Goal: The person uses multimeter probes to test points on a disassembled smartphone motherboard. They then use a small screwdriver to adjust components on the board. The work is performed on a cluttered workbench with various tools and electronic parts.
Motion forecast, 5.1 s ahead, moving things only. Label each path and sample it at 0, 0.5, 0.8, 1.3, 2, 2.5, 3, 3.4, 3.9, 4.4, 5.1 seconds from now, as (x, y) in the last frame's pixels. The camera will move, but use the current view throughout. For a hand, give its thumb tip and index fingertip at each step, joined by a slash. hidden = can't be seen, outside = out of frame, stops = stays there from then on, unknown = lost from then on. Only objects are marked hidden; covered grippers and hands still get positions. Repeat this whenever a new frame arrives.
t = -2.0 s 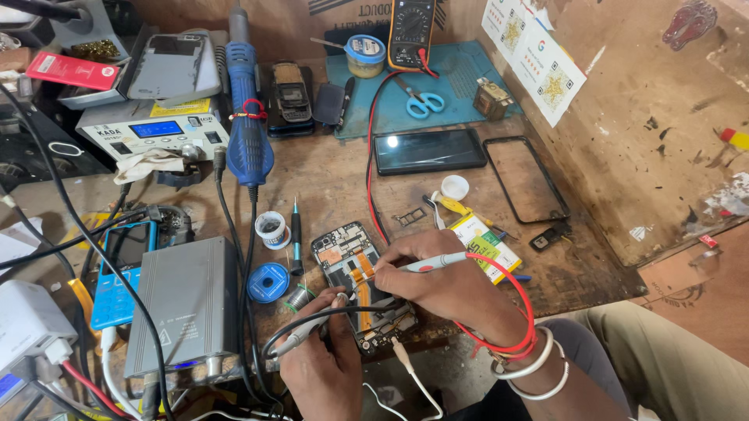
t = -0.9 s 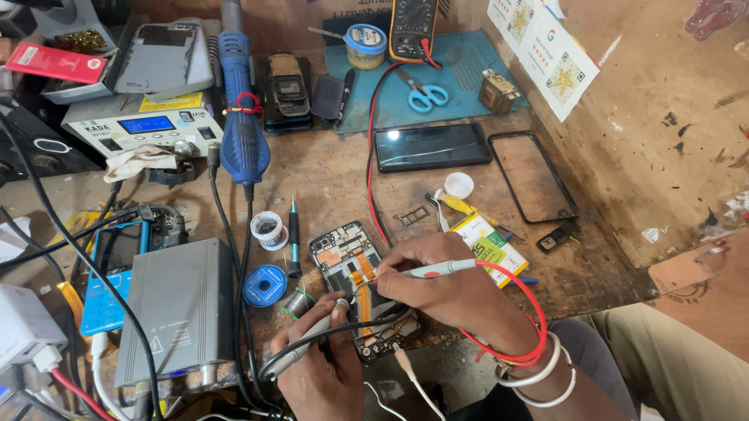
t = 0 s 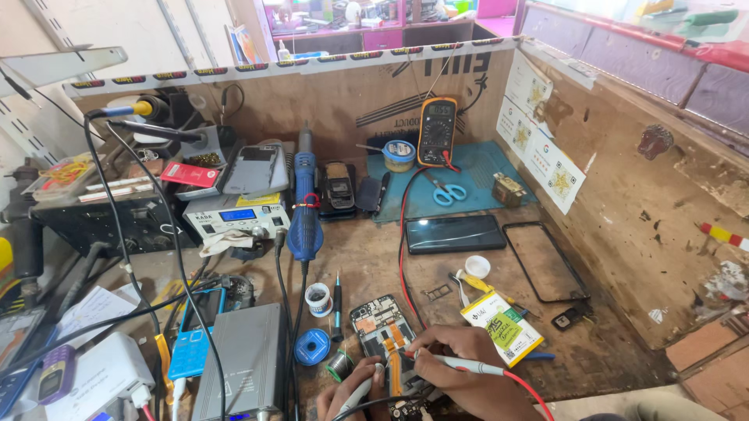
grey multimeter probe with red lead: (466, 365) (469, 369) (472, 365) (464, 371) (458, 371) (467, 371) (463, 375) (463, 379) (465, 383) stops
grey multimeter probe with black lead: (358, 393) (356, 392) (359, 393) (357, 394) (345, 400) (342, 408) (345, 406) (342, 408) (342, 413) stops
left hand: (378, 371)/(369, 369) (378, 371)/(371, 371) (382, 378)/(376, 372) (380, 379)/(375, 372) (367, 380)/(361, 367) (365, 389)/(358, 372) stops
right hand: (416, 358)/(413, 349) (420, 360)/(417, 353) (427, 345)/(419, 342) (416, 359)/(415, 339) (418, 362)/(415, 338) (422, 353)/(415, 331) (415, 366)/(417, 342) (413, 371)/(415, 345) (416, 374)/(418, 348) stops

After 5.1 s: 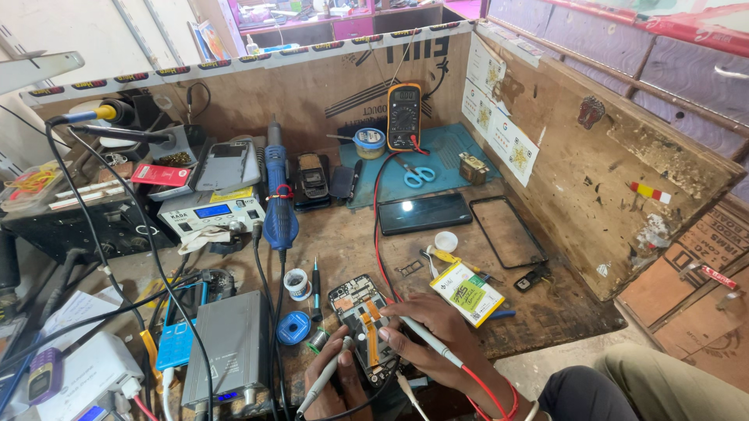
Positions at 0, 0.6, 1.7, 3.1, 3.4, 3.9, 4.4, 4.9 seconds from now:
grey multimeter probe with red lead: (428, 338) (427, 338) (417, 315) (419, 329) (430, 334) (435, 336) (420, 328) (421, 330)
grey multimeter probe with black lead: (324, 377) (321, 374) (331, 365) (354, 352) (352, 353) (352, 353) (345, 357) (350, 369)
left hand: (342, 353)/(336, 340) (342, 353)/(333, 342) (354, 342)/(335, 334) (360, 355)/(348, 362) (359, 352)/(350, 359) (362, 352)/(350, 355) (363, 353)/(341, 341) (363, 370)/(345, 356)
right hand: (384, 334)/(385, 313) (383, 332)/(384, 311) (378, 320)/(382, 306) (396, 343)/(398, 320) (411, 349)/(405, 323) (408, 354)/(410, 334) (391, 334)/(393, 315) (385, 335)/(389, 315)

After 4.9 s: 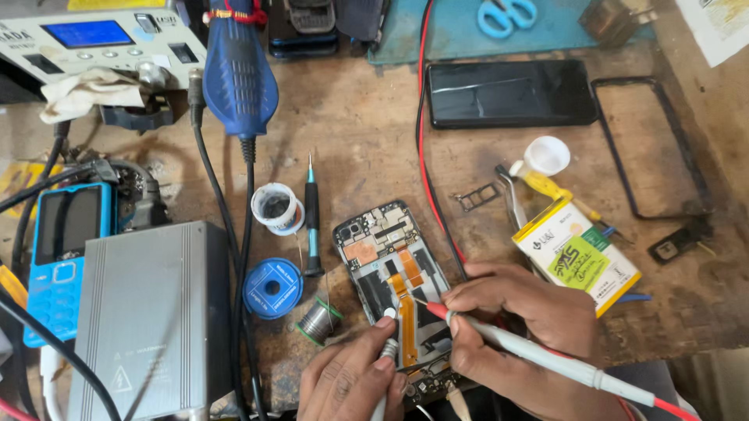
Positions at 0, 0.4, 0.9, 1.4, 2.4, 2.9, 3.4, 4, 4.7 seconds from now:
grey multimeter probe with black lead: (384, 374) (378, 373) (381, 417) (385, 373) (389, 376) (388, 376) (387, 375) (388, 374) (376, 368)
left hand: (402, 369)/(380, 360) (396, 352)/(375, 349) (411, 360)/(383, 358) (412, 363)/(379, 351) (415, 370)/(386, 358) (415, 367)/(383, 358) (414, 366)/(384, 353) (405, 372)/(379, 364) (396, 342)/(381, 339)
right hand: (452, 339)/(459, 301) (455, 342)/(460, 304) (454, 324)/(457, 301) (474, 344)/(468, 293) (452, 337)/(459, 302) (454, 336)/(457, 302) (451, 335)/(455, 293) (453, 332)/(459, 298) (457, 339)/(464, 308)

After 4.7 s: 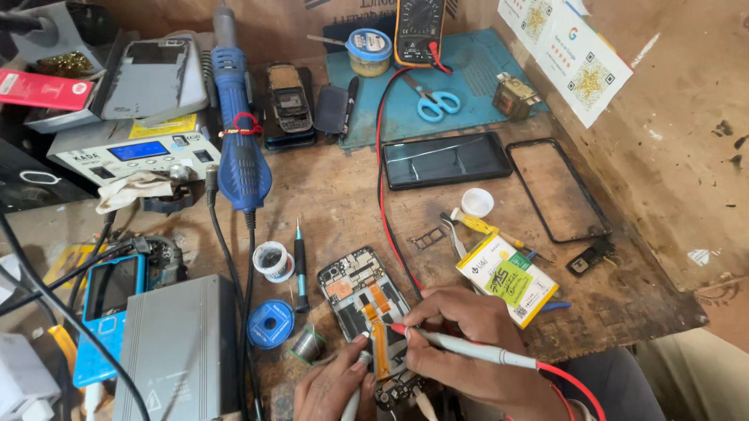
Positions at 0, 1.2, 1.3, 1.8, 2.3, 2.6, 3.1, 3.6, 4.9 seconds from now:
grey multimeter probe with red lead: (470, 349) (474, 350) (474, 350) (493, 359) (459, 326) (463, 343) (475, 336) (473, 342) (473, 345)
grey multimeter probe with black lead: (355, 394) (371, 368) (370, 368) (365, 360) (376, 361) (374, 384) (352, 386) (347, 408) (345, 407)
left hand: (372, 370)/(356, 367) (373, 371)/(372, 363) (371, 370)/(372, 362) (366, 361)/(365, 355) (375, 377)/(372, 367) (368, 377)/(368, 352) (372, 353)/(357, 351) (369, 360)/(363, 363) (367, 360)/(359, 361)
right hand: (409, 352)/(413, 326) (459, 356)/(440, 321) (460, 359)/(441, 323) (474, 375)/(451, 340) (430, 344)/(427, 302) (417, 326)/(424, 313) (414, 335)/(417, 314) (415, 342)/(418, 323) (415, 347)/(418, 328)

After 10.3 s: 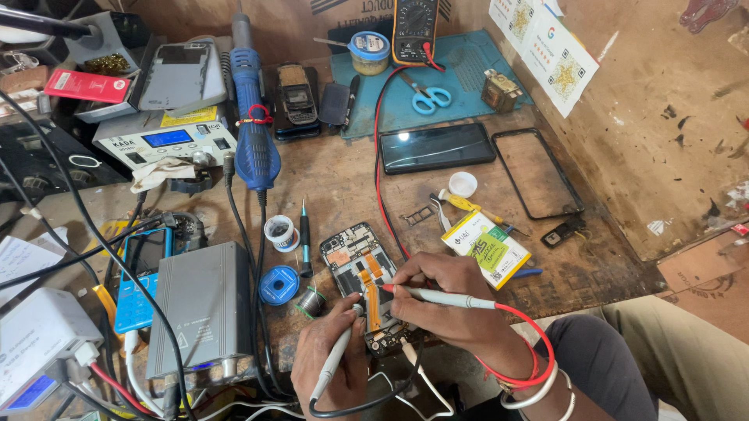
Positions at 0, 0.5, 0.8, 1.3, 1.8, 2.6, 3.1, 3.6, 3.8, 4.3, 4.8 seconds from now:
grey multimeter probe with red lead: (446, 298) (448, 299) (459, 289) outside (601, 333) (613, 393) outside outside outside outside (544, 378)
grey multimeter probe with black lead: (336, 353) (344, 353) (345, 385) (416, 410) (465, 337) (533, 236) stops
disassembled smartphone with exposed board: (367, 285) (367, 285) (367, 285) (367, 285) (376, 290) (382, 317) (427, 420) outside outside (467, 408) (467, 395)
left hand: (361, 318)/(349, 315) (360, 321)/(350, 316) (352, 348)/(337, 339) (422, 418)/(417, 406) (366, 356)/(361, 380) (377, 373)/(382, 359) outside/(398, 400) outside outside outside/(444, 390) outside/(439, 373)
right hand: (394, 298)/(398, 285) (394, 298)/(399, 285) (406, 272)/(401, 267) outside/(468, 414) (538, 305)/(562, 281) (539, 356)/(534, 336) outside outside/(530, 415) outside/(529, 414) outside/(619, 382) (481, 386)/(524, 361)

